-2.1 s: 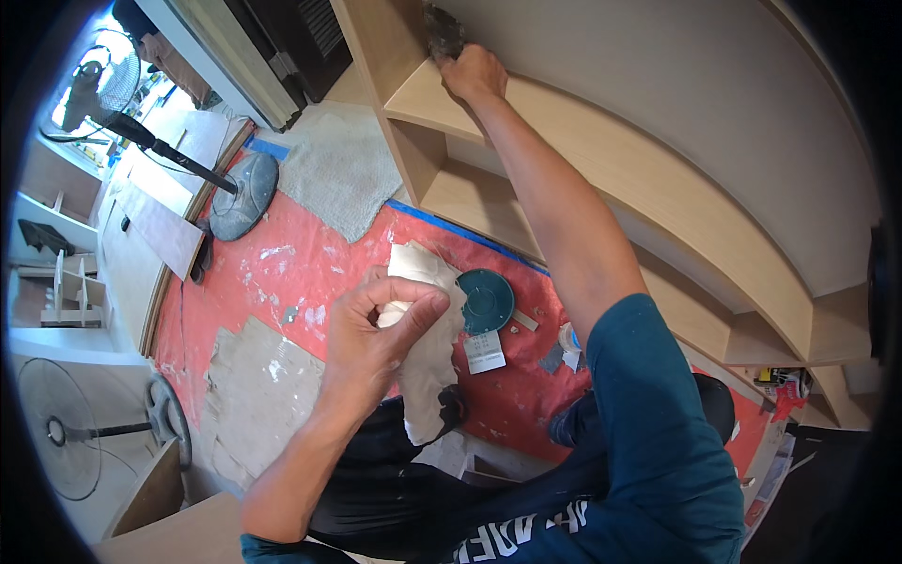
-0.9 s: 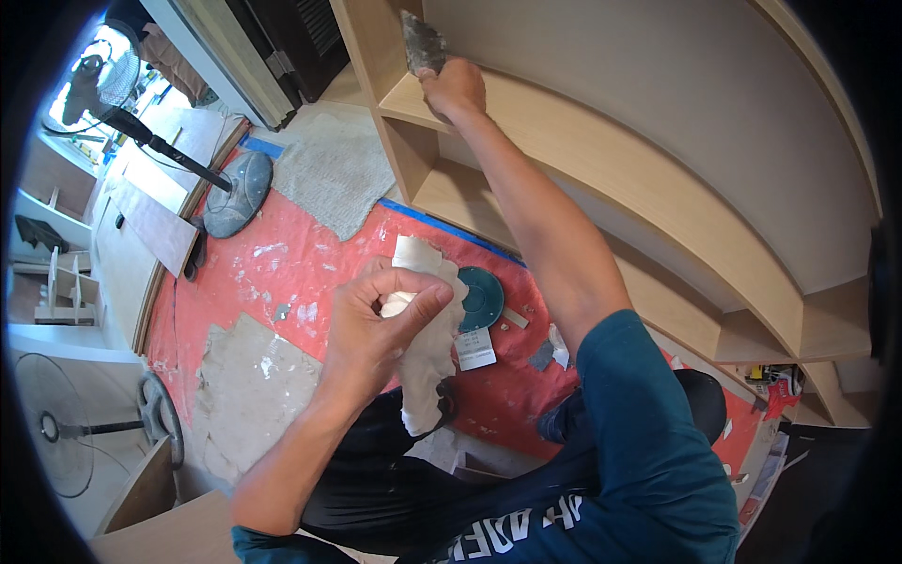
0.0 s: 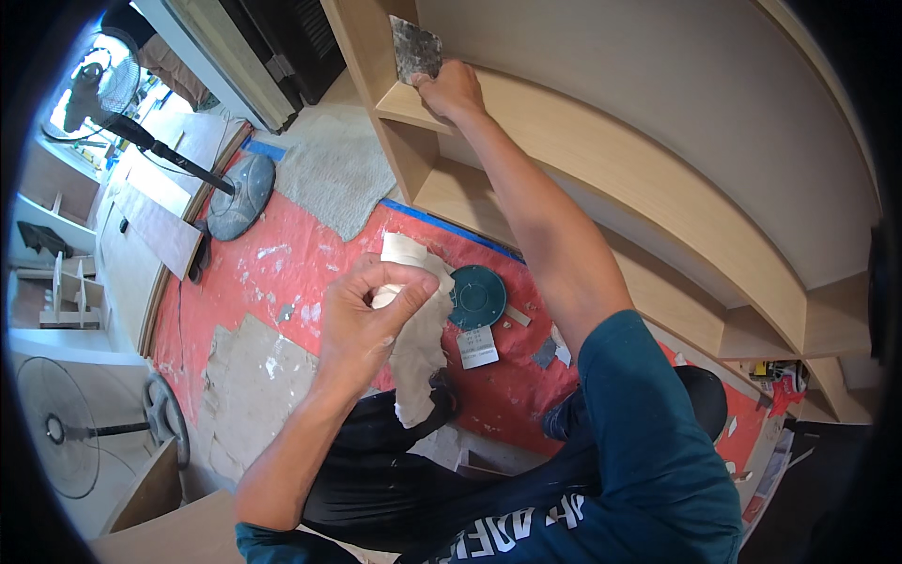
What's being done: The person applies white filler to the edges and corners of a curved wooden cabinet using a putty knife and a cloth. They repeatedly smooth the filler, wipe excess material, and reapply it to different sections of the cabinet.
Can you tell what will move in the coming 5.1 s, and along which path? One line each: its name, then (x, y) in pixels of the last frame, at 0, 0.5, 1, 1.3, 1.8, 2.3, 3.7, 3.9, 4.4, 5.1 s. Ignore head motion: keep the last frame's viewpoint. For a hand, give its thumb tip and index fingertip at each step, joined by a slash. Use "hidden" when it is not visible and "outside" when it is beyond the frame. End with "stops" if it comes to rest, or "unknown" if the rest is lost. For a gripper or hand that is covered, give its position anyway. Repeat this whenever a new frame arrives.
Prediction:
wide mottled metal scraper: (416, 51) (419, 45) (422, 45) (419, 46) (409, 53) (399, 63) (731, 260) (743, 270) (467, 183) (409, 130)
white cloth rag: (417, 326) (419, 327) (419, 326) (422, 326) (426, 333) (415, 329) (396, 163) (387, 160) (374, 163) (376, 162)
left hand: (431, 287)/(429, 288) (431, 289)/(427, 288) (432, 285)/(428, 285) (434, 283)/(429, 286) (441, 289)/(440, 288) (403, 260)/(428, 271) (397, 108)/(384, 114) (377, 110)/(369, 118) (378, 109)/(371, 113) (387, 105)/(383, 111)
right hand: (417, 76)/(432, 79) (418, 73)/(433, 74) (418, 73)/(434, 74) (416, 74)/(432, 76) (409, 82)/(424, 83) (398, 97)/(416, 100) (712, 297)/(722, 258) (725, 298)/(736, 270) (466, 193)/(470, 193) (404, 133)/(412, 150)

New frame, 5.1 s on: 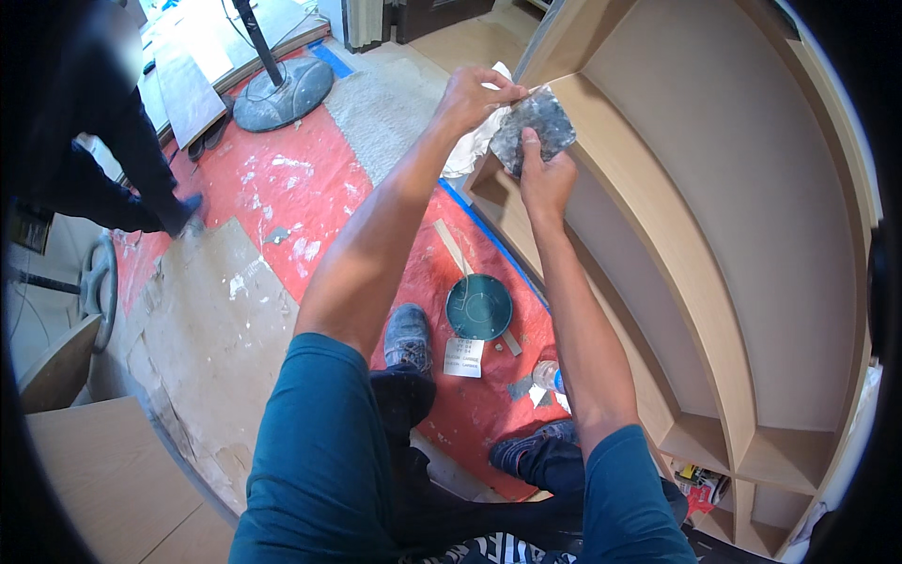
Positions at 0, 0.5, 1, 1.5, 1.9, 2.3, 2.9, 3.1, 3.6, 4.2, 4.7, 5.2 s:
wide mottled metal scraper: (533, 131) (527, 132) (523, 132) (522, 133) (522, 135) (525, 135) (572, 292) (587, 321) (651, 388) (643, 382) stops
white cloth rag: (475, 138) (469, 137) (466, 132) (463, 133) (462, 133) (462, 128) (482, 148) (493, 161) (456, 153) (486, 147) (473, 139) (474, 141)
left hand: (524, 94)/(510, 96) (523, 95)/(505, 95) (524, 94)/(505, 93) (522, 96)/(502, 95) (519, 94)/(503, 97) (521, 89)/(504, 93) (527, 91)/(510, 95) (521, 88)/(509, 91) (481, 89)/(473, 90) (522, 94)/(507, 108) (515, 84)/(498, 100) (515, 91)/(496, 101)
right hand: (529, 132)/(521, 149) (523, 132)/(515, 146) (519, 134)/(513, 138) (516, 134)/(508, 142) (518, 133)/(508, 144) (522, 139)/(513, 149) (567, 301)/(566, 308) (583, 332)/(586, 336) (646, 395)/(647, 396) (639, 391)/(641, 389) (633, 385)/(636, 379) (636, 386)/(637, 383)

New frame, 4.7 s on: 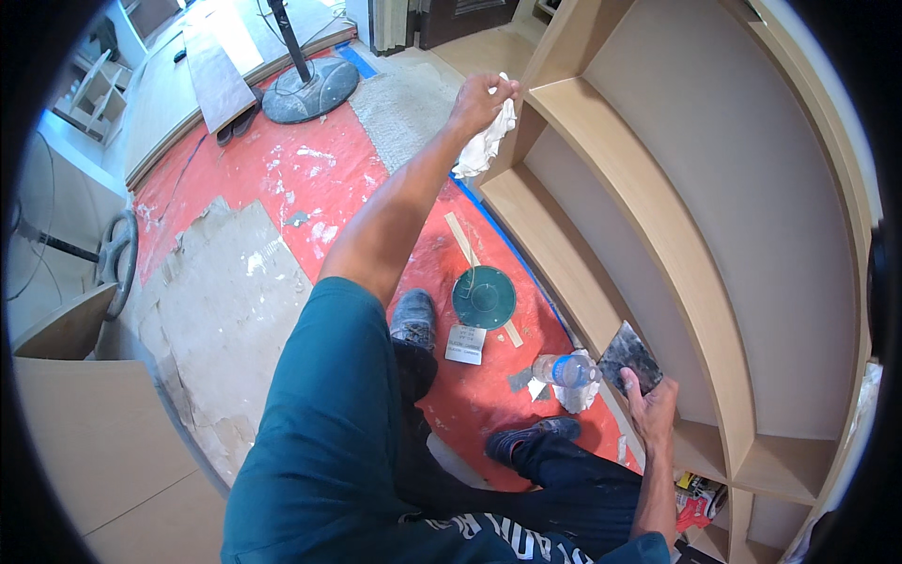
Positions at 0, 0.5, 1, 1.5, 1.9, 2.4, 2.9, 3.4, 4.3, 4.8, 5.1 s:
wide mottled metal scraper: (629, 360) (631, 364) (619, 353) (609, 341) (464, 404) (461, 374) stops
white cloth rag: (486, 135) (488, 137) (529, 186) (500, 192) (502, 181) (431, 165) (409, 191) (504, 189) (511, 159) (514, 145) (517, 166)
left hand: (524, 86)/(510, 101) (525, 93)/(508, 102) (542, 128)/(525, 98) (540, 122)/(531, 94) (542, 114)/(529, 94) (440, 109)/(430, 99) (409, 135)/(397, 130) (530, 131)/(519, 99) (536, 105)/(527, 103) (534, 111)/(530, 108) (526, 112)/(523, 109)
right hand: (629, 372)/(631, 367) (632, 374)/(634, 372) (620, 366)/(623, 363) (605, 351)/(619, 339) (467, 407)/(475, 390) (467, 142)/(500, 155) (463, 98)/(478, 103) (673, 250)/(687, 273) (727, 297)/(723, 323) (726, 299)/(721, 326) (720, 299)/(719, 327)

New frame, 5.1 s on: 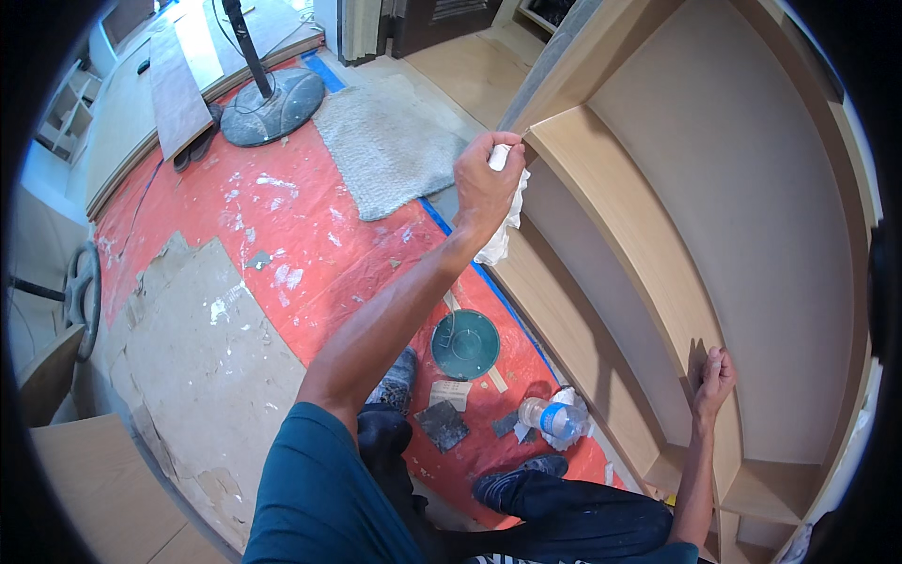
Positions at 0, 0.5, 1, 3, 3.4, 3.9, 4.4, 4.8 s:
wide mottled metal scraper: (441, 426) (441, 426) (441, 426) (536, 178) (534, 179) (518, 259) (515, 307) (495, 326)
white cloth rag: (505, 211) (498, 202) (475, 226) (485, 209) (487, 212) (493, 211) (466, 211) (487, 201)
left hand: (518, 145)/(514, 142) (523, 133)/(515, 139) (503, 120)/(508, 141) (519, 153)/(527, 129) (522, 158)/(530, 132) (525, 142)/(514, 133) (484, 137)/(474, 146) (489, 126)/(489, 145)
right hand: (716, 349)/(713, 375) (723, 347)/(715, 372) (572, 425)/(582, 425) (540, 183)/(547, 180) (537, 179)/(541, 183) (529, 268)/(533, 262) (525, 314)/(530, 313) (509, 326)/(514, 325)

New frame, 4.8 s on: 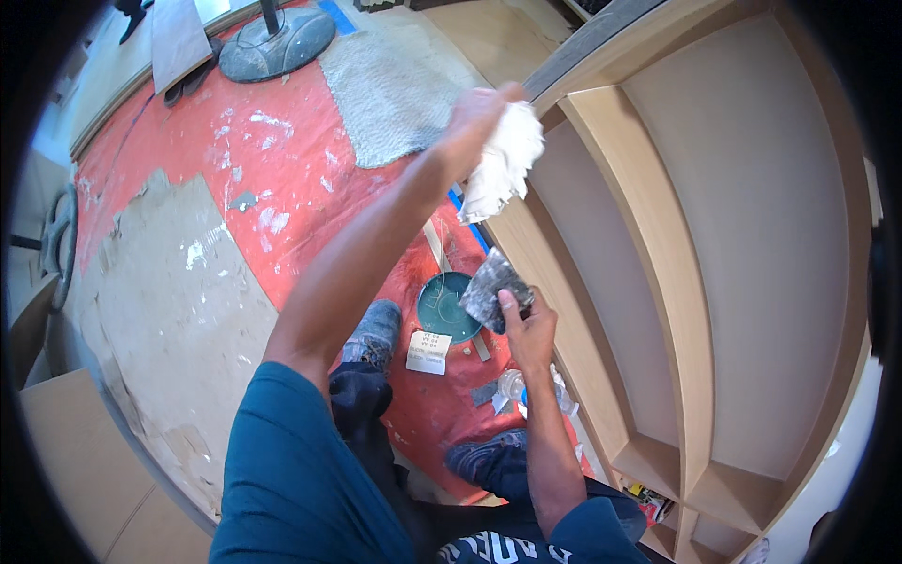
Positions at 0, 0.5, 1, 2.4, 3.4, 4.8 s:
wide mottled metal scraper: (495, 292) (457, 332) (475, 336) hidden (522, 532) hidden
white cloth rag: (502, 161) (537, 140) (535, 142) (639, 459) (619, 430) (619, 430)
left hand: (516, 85)/(510, 106) (551, 122)/(542, 114) (531, 90)/(517, 91) (627, 452)/(659, 404) (645, 433)/(635, 410) (812, 454)/(807, 445)
right hand: (505, 294)/(509, 293) (462, 334)/(468, 327) (478, 340)/(483, 335) (640, 442)/(638, 423) (540, 543)/(535, 531) (538, 530)/(523, 536)

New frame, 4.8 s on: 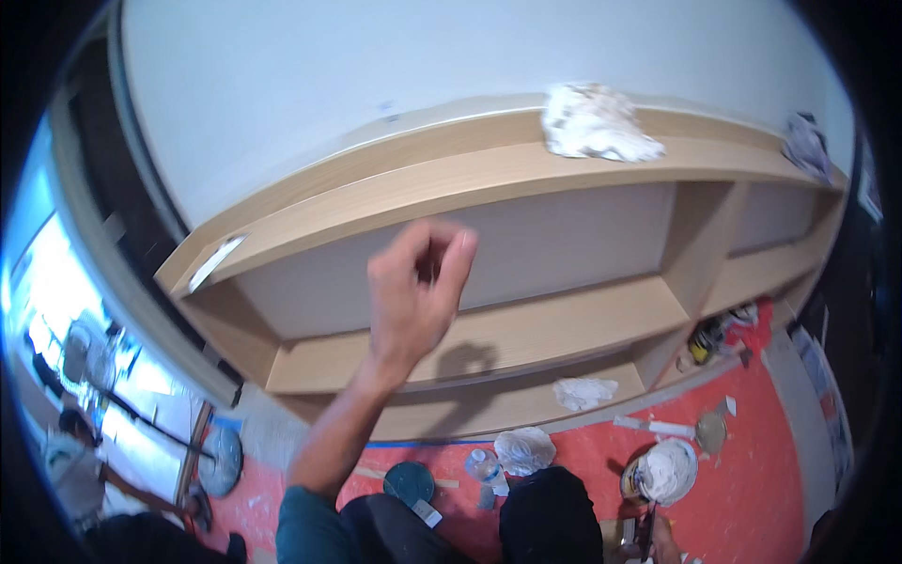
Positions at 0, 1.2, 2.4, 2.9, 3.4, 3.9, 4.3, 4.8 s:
wide metal scraper coated with white filler: (214, 262) (222, 367) (282, 463) (291, 445) (305, 443) (318, 461) (296, 470) (291, 473)
narrow putty knife: (644, 530) (634, 463) (320, 433) (310, 437) (337, 443) (302, 437) (312, 456) (333, 441)
left hand: (466, 239)/(463, 247) (239, 384)/(248, 367) (290, 469)/(292, 454) (268, 434)/(295, 423) (290, 434)/(311, 430) (302, 459)/(310, 445) (295, 462)/(296, 452) (289, 468)/(285, 463)
right hand: (656, 500)/(650, 519) (596, 400)/(603, 425) (328, 434)/(306, 432) (316, 440)/(302, 434) (336, 454)/(336, 450) (319, 439)/(301, 429) (338, 463)/(309, 467) (346, 438)/(317, 437)

